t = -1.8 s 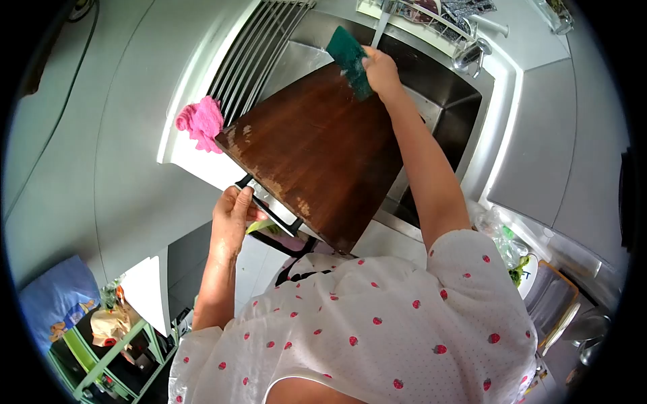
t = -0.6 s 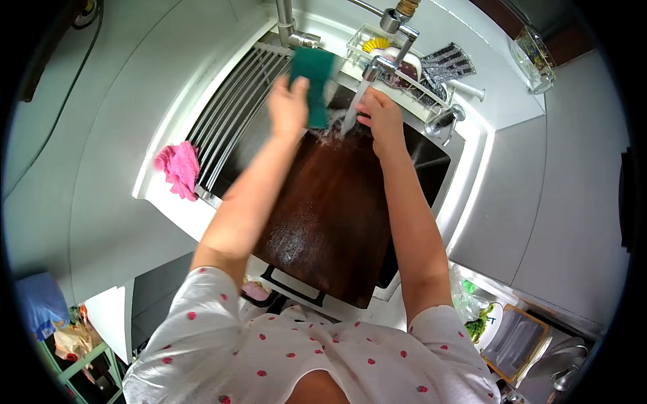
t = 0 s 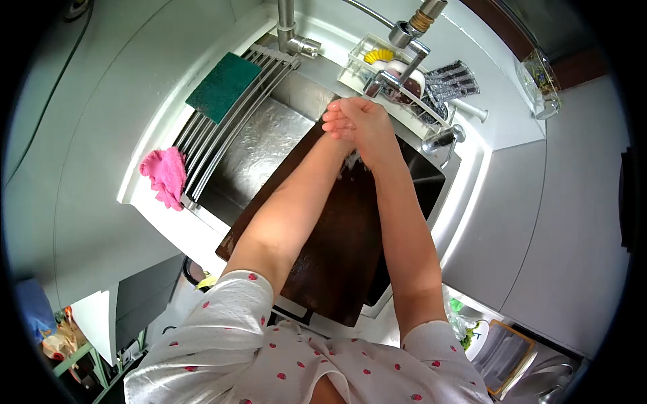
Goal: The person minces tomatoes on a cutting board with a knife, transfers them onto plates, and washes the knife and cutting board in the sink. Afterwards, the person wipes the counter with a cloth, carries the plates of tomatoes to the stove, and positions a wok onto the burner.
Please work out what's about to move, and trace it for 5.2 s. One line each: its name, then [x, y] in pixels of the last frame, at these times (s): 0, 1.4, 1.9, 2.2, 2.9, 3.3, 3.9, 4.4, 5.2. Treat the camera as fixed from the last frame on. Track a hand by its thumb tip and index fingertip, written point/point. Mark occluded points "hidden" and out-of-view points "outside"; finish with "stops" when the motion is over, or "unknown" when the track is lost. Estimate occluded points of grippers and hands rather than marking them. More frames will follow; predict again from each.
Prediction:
pink cloth: [164, 176] [164, 176] [161, 179] [102, 300] [101, 354] [68, 283] [75, 296] [80, 302] [67, 249]
left hand: [360, 100]/[365, 104] [209, 212]/[210, 197] [133, 278]/[131, 268] [119, 311]/[94, 294] [107, 366]/[97, 352] [99, 360]/[92, 350] [76, 312]/[74, 303] [78, 305]/[74, 296] [69, 312]/[71, 303]
right hand: [344, 98]/[333, 106] [283, 220]/[289, 203] [160, 184]/[167, 174] [89, 298]/[91, 294] [100, 356]/[96, 348] [72, 291]/[61, 277] [78, 304]/[74, 294] [68, 240]/[69, 236] [70, 259]/[65, 249]

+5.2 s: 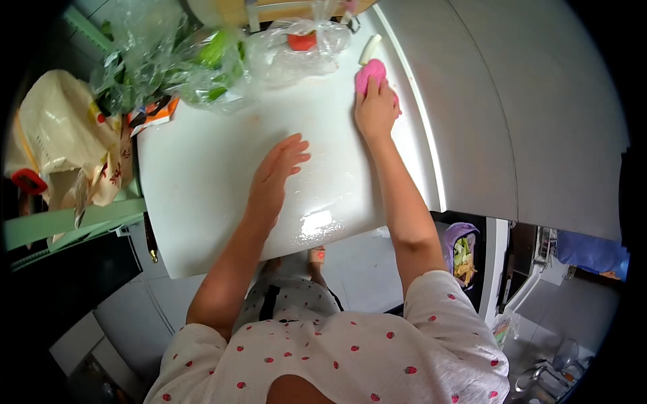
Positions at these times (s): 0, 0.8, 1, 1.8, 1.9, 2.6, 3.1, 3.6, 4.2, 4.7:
pink cloth: [374, 83] [255, 105] [218, 195] [237, 206] [192, 223] [289, 185] [444, 215] [296, 218] [376, 200] [211, 264]
left hand: [288, 151]/[299, 139] [171, 256]/[180, 241] [160, 272]/[168, 256] [128, 281]/[134, 263] [118, 280]/[122, 261] [164, 251]/[175, 230] [237, 303]/[240, 280] [250, 325]/[248, 305] [212, 320]/[216, 307] [169, 341]/[167, 328]
right hand: [357, 94]/[370, 79] [249, 135]/[232, 127] [217, 200]/[196, 201] [230, 237]/[215, 227] [194, 262]/[182, 247] [296, 227]/[301, 209] [441, 241]/[446, 232] [328, 270]/[321, 263] [389, 215]/[389, 210] [212, 285]/[203, 281]

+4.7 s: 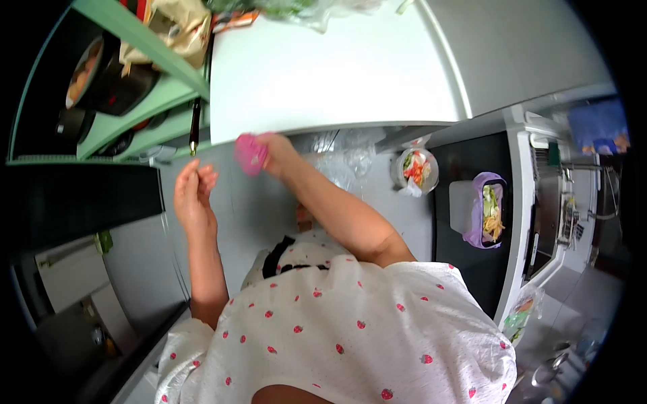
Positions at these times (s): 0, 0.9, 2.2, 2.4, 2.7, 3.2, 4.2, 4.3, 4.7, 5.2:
dark wooden cutting board: [544, 237] [544, 237] [558, 236] [557, 240] [582, 249] [578, 245] [482, 8] [480, 5] [483, 2] outside
pink cloth: [251, 154] [474, 205] [542, 158] stops
left hand: [190, 172]/[195, 161] [465, 172]/[465, 169] [557, 226]/[542, 229] [566, 231]/[553, 231] [584, 260]/[577, 251] [555, 302]/[560, 258] [509, 7]/outside [518, 48]/outside [502, 50]/[500, 1] [492, 23]/outside
right hand: [256, 139]/[247, 137] [510, 226]/[513, 214] [571, 246]/[572, 255] [581, 250]/[581, 258] [597, 282]/[599, 288] unknown

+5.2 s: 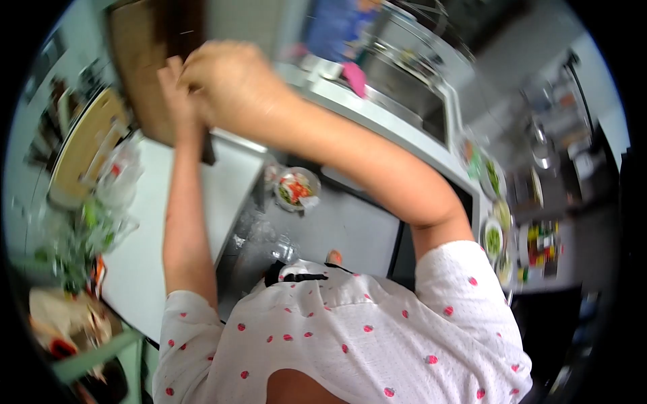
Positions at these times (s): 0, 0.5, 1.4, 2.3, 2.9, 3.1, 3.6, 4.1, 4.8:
dark wooden cutting board: [157, 71] [192, 67] hidden hidden hidden hidden hidden [455, 116] hidden
black wok with wooden handle: hidden [508, 334] [508, 334] [508, 334] [509, 336] [510, 336] [524, 271] [498, 122] [486, 72]
left hand: [208, 81]/[179, 59] [220, 112]/[207, 104] [493, 209]/[490, 215] [502, 324]/[492, 329] [485, 356]/[480, 354] [485, 356]/[481, 354] [509, 336]/[507, 334] [522, 201]/[519, 200] [511, 147]/[512, 146]
right hand: [197, 93]/[192, 84] [341, 174]/[336, 167] [498, 237]/[498, 236] [488, 359]/[486, 345] [485, 344]/[483, 344] [483, 345]/[482, 345] [495, 337]/[496, 332] [507, 214]/[509, 204] [496, 158]/[505, 151]

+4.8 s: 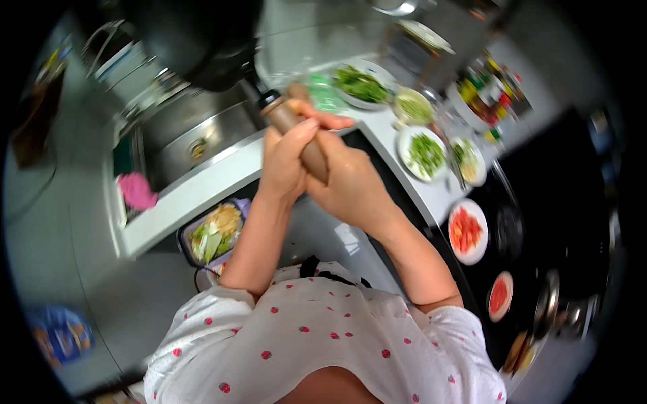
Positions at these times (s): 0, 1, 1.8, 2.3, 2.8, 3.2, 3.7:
black wok with wooden handle: [197, 30] [540, 235] [531, 236] [527, 245] stops
patterned bowl of minced tomatoes: [499, 296] [499, 296] [499, 296] [501, 298] [497, 319] [503, 346] [508, 343]
left hand: [313, 123]/[316, 116] [515, 301]/[509, 303] [521, 290]/[509, 296] [476, 275]/[472, 279] [472, 276]/[471, 281] [467, 279]/[466, 281] [463, 272]/[461, 273]
right hand: [308, 172]/[313, 136] [500, 312]/[500, 309] [518, 302]/[508, 298] [495, 315]/[489, 312] [489, 333]/[489, 330] [493, 356]/[492, 354] [499, 349]/[496, 345]

